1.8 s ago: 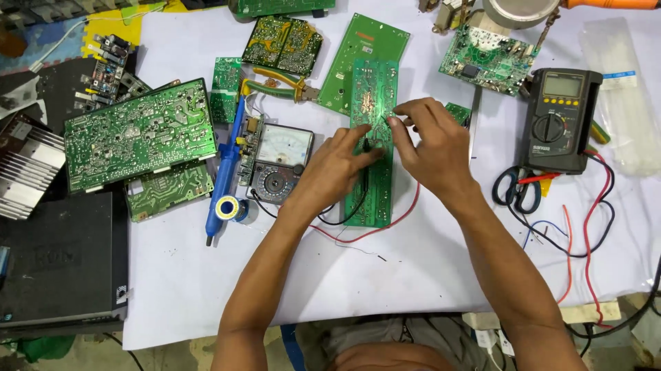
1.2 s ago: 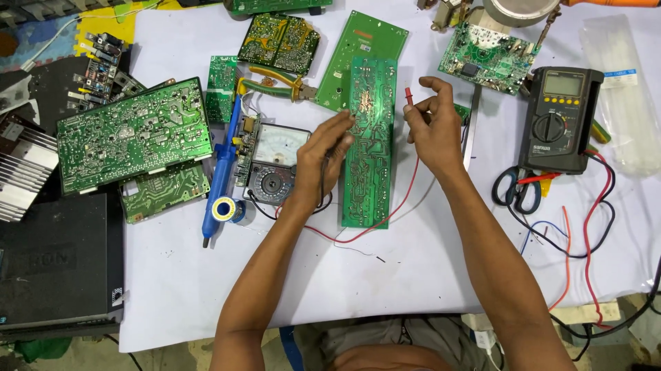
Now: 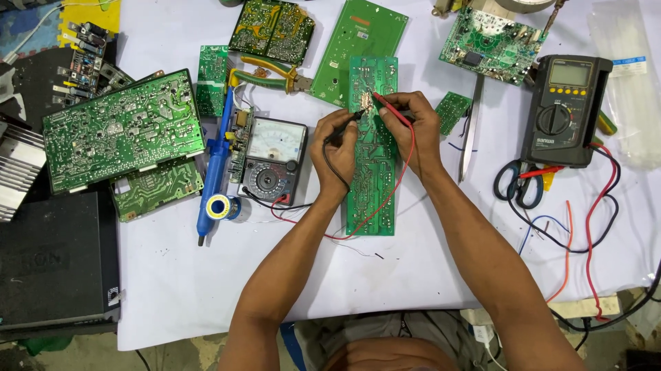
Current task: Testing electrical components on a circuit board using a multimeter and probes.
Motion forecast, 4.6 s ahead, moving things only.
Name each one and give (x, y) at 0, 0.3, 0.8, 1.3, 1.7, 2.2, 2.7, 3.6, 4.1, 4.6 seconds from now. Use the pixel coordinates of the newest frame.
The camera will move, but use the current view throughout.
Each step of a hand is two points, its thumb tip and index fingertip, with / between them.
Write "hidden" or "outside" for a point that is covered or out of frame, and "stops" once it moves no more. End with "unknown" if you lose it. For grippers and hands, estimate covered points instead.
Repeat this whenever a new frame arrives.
long narrow green circuit board: (372, 146) (371, 143) (372, 144) (372, 144) (371, 144) (372, 144) (370, 138) (363, 128) (358, 124) (358, 121)
red multimeter probe: (388, 106) (390, 107) (392, 107) (388, 112) (386, 117) (387, 115) (385, 112) (384, 120) (388, 124) (389, 117)
black multimeter probe: (346, 123) (346, 124) (347, 122) (345, 125) (346, 127) (345, 128) (340, 127) (344, 136) (340, 135) (346, 132)
left hand: (353, 122)/(351, 115) (353, 123)/(352, 118) (353, 122)/(353, 117) (351, 124)/(350, 121) stops
right hand: (384, 109)/(388, 97) (385, 113)/(387, 110) (382, 110)/(386, 109) (380, 112)/(385, 111) (380, 117)/(387, 117) (383, 117)/(388, 116) (379, 113)/(385, 110) (384, 120)/(388, 118) stops

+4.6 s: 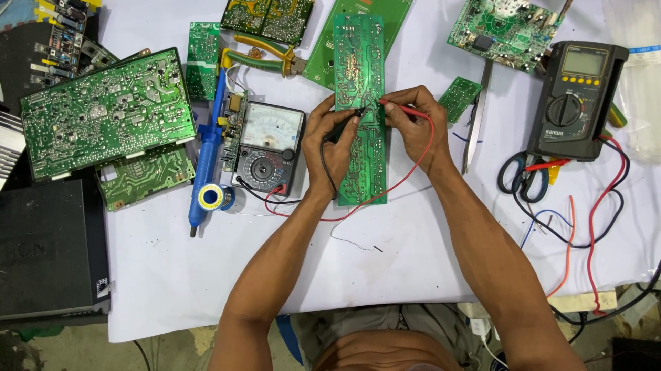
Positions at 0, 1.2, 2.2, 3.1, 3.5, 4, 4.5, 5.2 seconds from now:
long narrow green circuit board: (360, 109) (357, 110) (357, 109) (356, 103) (354, 99) stops
red multimeter probe: (399, 106) (401, 107) (403, 108) (403, 111) (403, 111) (399, 111) (390, 130) (392, 127)
black multimeter probe: (347, 121) (353, 123) (350, 123) (347, 128) (347, 126) (339, 125) (324, 133) (333, 136)
left hand: (354, 118)/(351, 111) (362, 123)/(359, 113) (360, 121)/(356, 113) (357, 125)/(356, 121) (358, 124)/(357, 118) (349, 125)/(349, 119) (341, 135)/(341, 128) (353, 138)/(355, 129)
right hand: (388, 105)/(392, 102) (389, 108)/(396, 103) (390, 104)/(397, 105) (390, 111)/(397, 110) (389, 110)/(396, 110) (385, 110)/(392, 109) (376, 132)/(376, 120) (378, 134)/(378, 125)

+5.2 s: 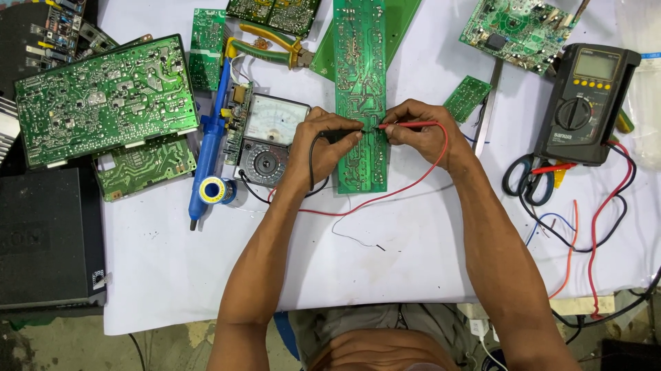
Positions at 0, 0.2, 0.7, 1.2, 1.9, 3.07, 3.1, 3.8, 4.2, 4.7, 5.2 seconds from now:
red multimeter probe: (401, 125) (401, 122) (400, 123) (402, 124) (394, 130) (394, 117) (393, 116) (392, 121) (392, 124) (388, 131) (388, 130)
black multimeter probe: (341, 132) (340, 131) (340, 133) (342, 136) (331, 137) (330, 126) (330, 128) (326, 125) (325, 126) (326, 134) (327, 133)
left hand: (361, 135)/(364, 125) (360, 135)/(362, 124) (360, 136)/(364, 125) (360, 143)/(365, 132) (349, 144)/(355, 135) (347, 129)/(351, 121) (347, 130)/(351, 122) (346, 127)/(349, 119) (346, 129)/(348, 122) (345, 135)/(348, 128) (346, 140)/(351, 132)
right hand: (386, 131)/(386, 122) (387, 128)/(388, 121) (384, 128)/(386, 122) (386, 129)/(387, 124) (380, 137)/(381, 126) (379, 120)/(380, 110) (379, 119)/(380, 109) (377, 125)/(377, 116) (376, 129)/(377, 120) (371, 138)/(370, 129) (373, 135)/(372, 126)

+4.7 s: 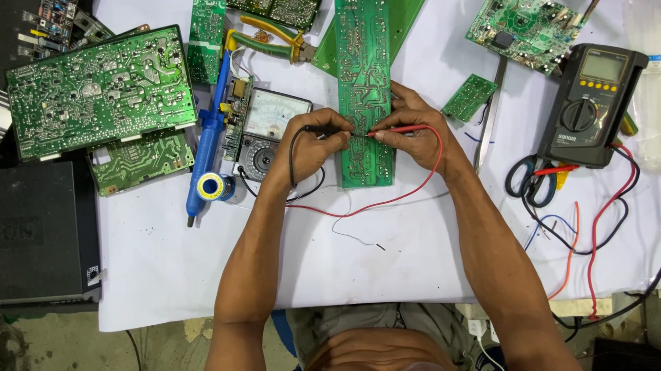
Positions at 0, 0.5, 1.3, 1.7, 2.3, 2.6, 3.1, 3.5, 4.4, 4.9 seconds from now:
black multimeter probe: (328, 131) (329, 131) (323, 130) (322, 128) (320, 125) (318, 124) (316, 121) (316, 120) (319, 125) (328, 129)
left hand: (348, 133)/(351, 125) (349, 138)/(354, 130) (341, 137)/(347, 130) (340, 135)/(344, 126) (339, 133)/(343, 123) (338, 128)/(341, 118) (339, 125)/(340, 114) (338, 122)/(339, 112) (338, 126)/(343, 117) (346, 130)/(353, 121)
right hand: (374, 136)/(374, 127) (376, 134)/(375, 124) (368, 136)/(368, 127) (369, 136)/(369, 126) (367, 131)/(366, 121) (367, 131)/(366, 119) (366, 129)/(365, 116) (366, 126)/(364, 112) (368, 133)/(365, 124) (373, 132)/(370, 123)

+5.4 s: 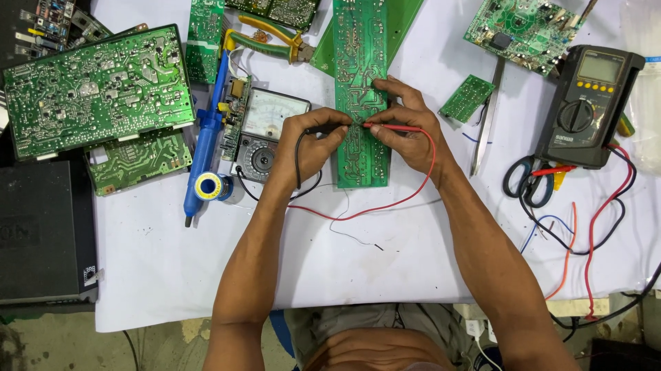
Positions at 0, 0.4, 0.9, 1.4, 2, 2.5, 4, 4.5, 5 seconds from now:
black multimeter probe: (326, 128) (330, 128) (329, 127) (327, 130) (327, 132) (325, 133) (324, 132) (324, 134) (323, 141)
left hand: (345, 128)/(352, 118) (346, 127)/(355, 118) (346, 126)/(355, 118) (344, 131)/(355, 124) (343, 136)/(353, 129) (344, 138)/(352, 131) (343, 137)/(352, 131) (343, 141)/(352, 135) (341, 151)/(350, 145)
right hand: (371, 130)/(368, 120) (372, 128)/(370, 119) (374, 124)/(372, 116) (375, 129)/(372, 122) (375, 133)/(372, 125) (372, 136)/(369, 128) (369, 137)/(365, 130) (371, 137)/(367, 130) (371, 142)/(367, 135)

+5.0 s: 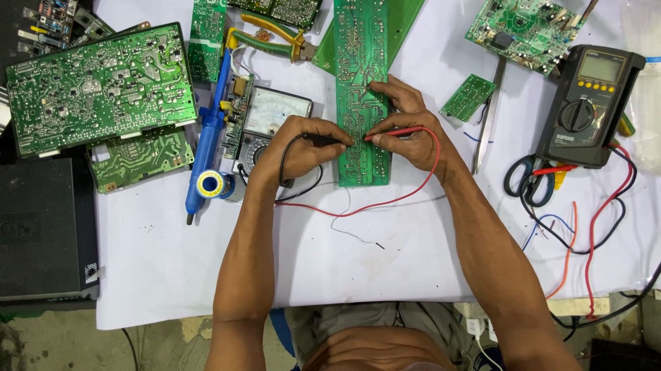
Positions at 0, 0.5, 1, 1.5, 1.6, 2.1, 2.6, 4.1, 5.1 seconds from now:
black multimeter probe: (325, 139) (322, 133) (321, 133) (319, 129) (319, 130) (317, 128) (317, 128) (318, 129) (327, 140)
left hand: (343, 149)/(352, 144) (340, 141)/(349, 135) (339, 141)/(348, 134) (339, 138)/(347, 130) (339, 139)/(347, 131) (339, 137)/(346, 128) (339, 136)/(347, 126) (339, 137)/(348, 129) (346, 149)/(356, 143)
right hand: (373, 140)/(369, 134) (368, 136)/(364, 126) (367, 137)/(364, 128) (366, 136)/(363, 127) (367, 134)/(364, 126) (367, 137)/(364, 128) (368, 138)/(365, 130) (369, 140)/(366, 133) (379, 130)/(378, 122)

